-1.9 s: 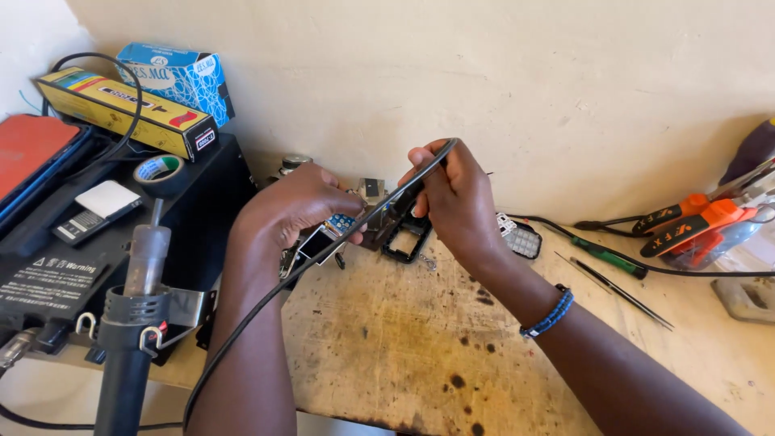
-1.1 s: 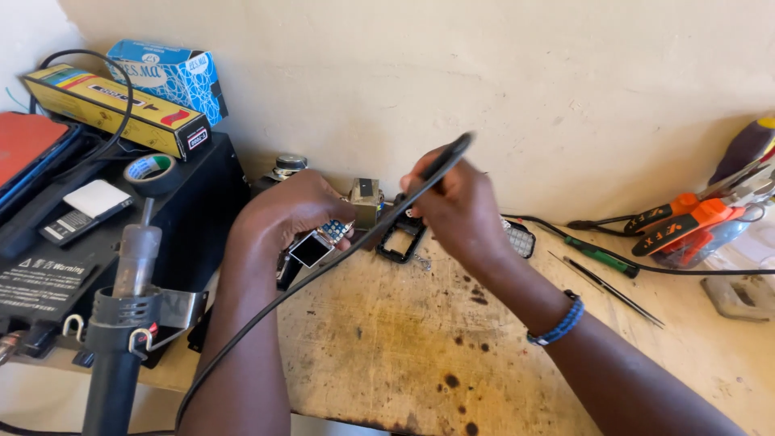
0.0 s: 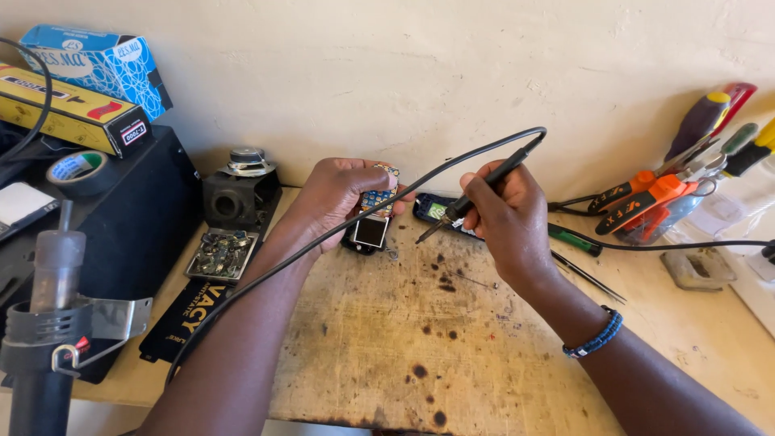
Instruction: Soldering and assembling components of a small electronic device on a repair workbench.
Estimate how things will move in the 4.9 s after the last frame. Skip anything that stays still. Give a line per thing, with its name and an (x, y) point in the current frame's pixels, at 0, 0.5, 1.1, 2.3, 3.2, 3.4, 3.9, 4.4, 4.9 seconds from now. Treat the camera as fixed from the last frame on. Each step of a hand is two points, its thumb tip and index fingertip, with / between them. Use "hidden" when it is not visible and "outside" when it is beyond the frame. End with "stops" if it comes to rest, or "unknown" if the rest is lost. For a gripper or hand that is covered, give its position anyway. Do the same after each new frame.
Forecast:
black soldering iron: (477, 191) (476, 195) (493, 184) (504, 191) (497, 193) (497, 194) (494, 198) (494, 200) (513, 181)
phone circuit board with screen: (375, 212) (374, 212) (378, 208) (395, 209) (394, 210) (394, 211) (394, 212) (394, 213) (389, 206)
left hand: (395, 184)/(399, 178) (394, 185)/(398, 181) (398, 183)/(402, 179) (408, 187)/(412, 178) (408, 188)/(412, 178) (411, 188)/(412, 178) (412, 190)/(414, 178) (411, 188)/(413, 177) (406, 183)/(408, 166)
right hand: (468, 178)/(472, 183) (468, 181)/(471, 186) (489, 167)/(495, 173) (484, 188)/(503, 181) (476, 187)/(495, 181) (474, 190)/(494, 182) (471, 195)/(487, 187) (472, 197)/(491, 189) (500, 168)/(507, 170)

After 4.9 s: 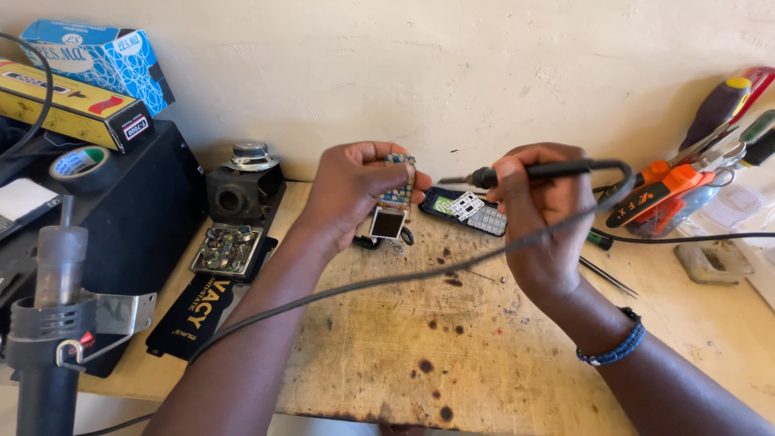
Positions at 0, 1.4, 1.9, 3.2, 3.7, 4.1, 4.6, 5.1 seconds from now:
black soldering iron: (521, 173) (482, 197) (504, 182) (504, 188) (502, 188) (498, 189) (497, 192) (508, 193)
left hand: (410, 176)/(412, 159) (394, 170)/(395, 152) (397, 167)/(396, 150) (413, 184)/(414, 169) stops
right hand: (507, 160)/(514, 162) (471, 184)/(472, 190) (493, 164)/(493, 169) (490, 183)/(511, 176) (486, 185)/(507, 176) (483, 186)/(501, 177) (481, 188)/(499, 181) (490, 188)/(511, 181)

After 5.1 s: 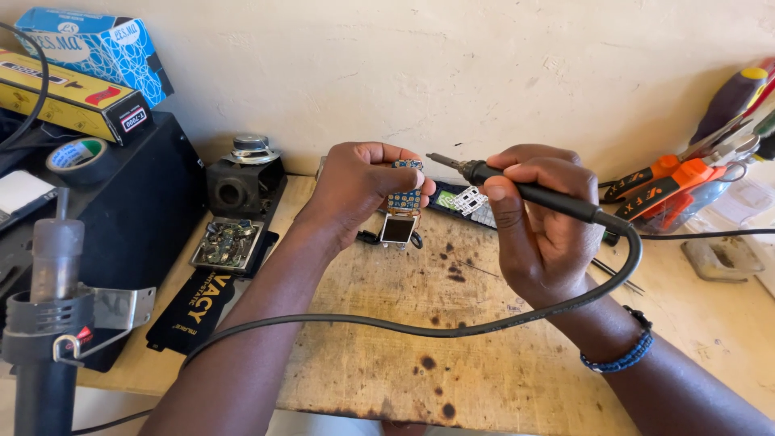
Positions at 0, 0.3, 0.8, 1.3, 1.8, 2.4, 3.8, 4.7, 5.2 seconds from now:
black soldering iron: (516, 187) (509, 190) (505, 190) (500, 193) (510, 190) (502, 195) (498, 196) (553, 144) (206, 197)
phone circuit board with screen: (402, 203) (401, 203) (402, 204) (401, 206) (402, 204) (400, 207) (401, 208) (418, 197) (456, 205)
left hand: (419, 179)/(419, 165) (419, 179)/(418, 167) (419, 180)/(419, 168) (419, 181)/(418, 170) (420, 180)/(420, 169) (419, 182)/(418, 171) (425, 185)/(423, 172) (433, 171)/(437, 155) (471, 190)/(475, 168)
right hand: (497, 182)/(519, 175) (492, 187)/(513, 180) (489, 189)/(508, 180) (485, 189)/(501, 184) (493, 187)/(512, 180) (488, 192)/(504, 184) (484, 191)/(498, 185) (517, 124)/(541, 116) (196, 197)/(193, 184)

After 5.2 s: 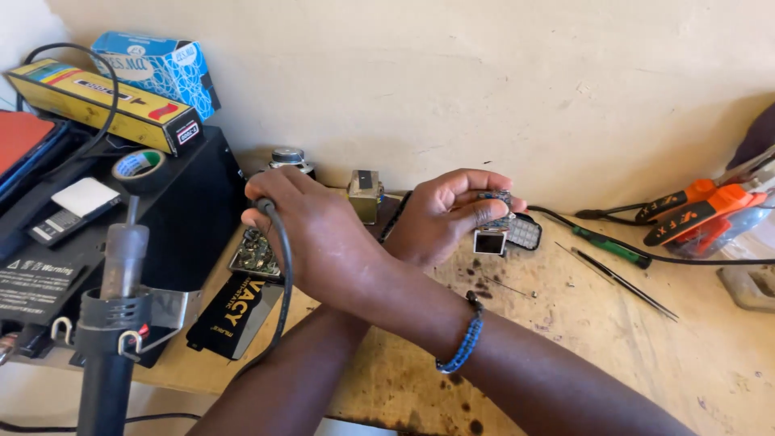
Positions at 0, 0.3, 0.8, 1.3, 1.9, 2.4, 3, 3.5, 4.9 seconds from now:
black soldering iron: (262, 208) (238, 223) (258, 233) stops
phone circuit board with screen: (492, 223) (495, 219) (499, 220) (500, 215) (519, 198) (520, 198) (522, 196) (522, 198) (499, 198)
left hand: (508, 209)/(511, 187) (504, 198)/(508, 179) (509, 206)/(504, 186) (509, 208)/(500, 182) (504, 218)/(519, 199) (503, 217)/(505, 214) (514, 235)/(510, 204) (516, 234)/(512, 205) (494, 223)/(485, 179)
right hand: (252, 207)/(250, 195) (251, 225)/(237, 206) (301, 210)/(272, 191) (544, 187)/(535, 181) (536, 199)/(544, 186) (537, 206)/(554, 188) (540, 208)/(560, 193) (541, 211)/(562, 196) (528, 212)/(535, 191)

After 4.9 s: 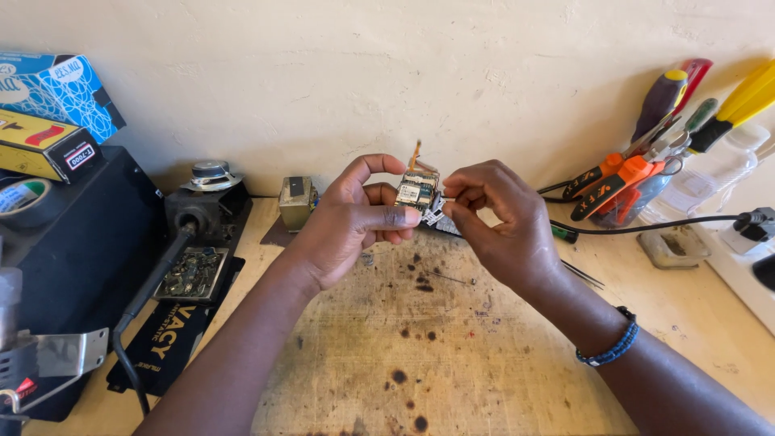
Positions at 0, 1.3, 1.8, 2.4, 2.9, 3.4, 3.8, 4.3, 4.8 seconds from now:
phone circuit board with screen: (418, 191) (447, 185) (425, 210) (416, 217) (407, 226) (408, 248) (410, 291) (410, 301) (407, 299)
left hand: (414, 217)/(405, 174) (422, 236)/(412, 207) (424, 209)/(421, 200) (408, 216)/(410, 211) (401, 231)/(404, 223) (401, 258)/(403, 246) (399, 307)/(405, 289) (392, 276)/(396, 268) (397, 224)/(397, 219)
right hand: (446, 202)/(449, 181) (462, 192)/(463, 185) (436, 218)/(438, 202) (437, 238)/(433, 234) (439, 246)/(433, 236) (473, 269)/(472, 267) (447, 259)/(425, 249) (443, 262)/(432, 254) (429, 288)/(415, 288)

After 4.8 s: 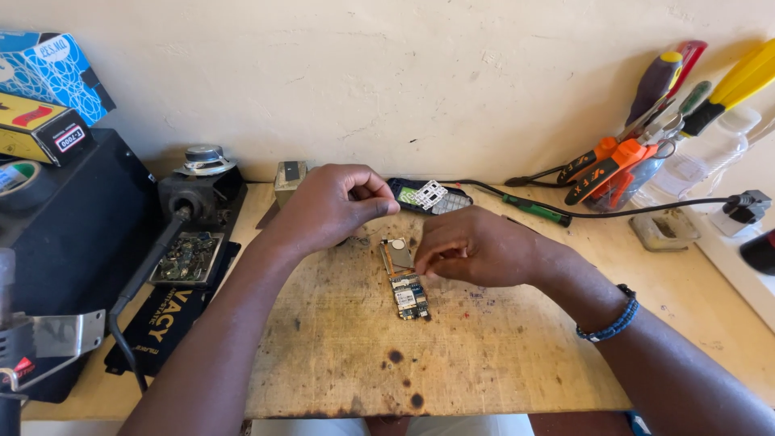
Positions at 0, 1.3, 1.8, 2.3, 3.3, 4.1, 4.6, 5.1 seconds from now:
phone circuit board with screen: (406, 283) (406, 283) (406, 283) (399, 280) (416, 285) (407, 278) (406, 261) (403, 261)
left hand: (392, 207)/(392, 202) (397, 195)/(399, 192) (388, 195)/(387, 192) (387, 217)/(385, 213) (416, 311)/(406, 291) (381, 282)/(393, 278) (374, 256)/(386, 248) (373, 254)/(383, 247)
right hand: (424, 271)/(410, 271) (417, 226)/(403, 228) (420, 213)/(409, 210) (399, 292)/(398, 282) (420, 288)/(417, 283) (407, 297)/(394, 266) (398, 279)/(398, 248) (399, 276)/(398, 249)

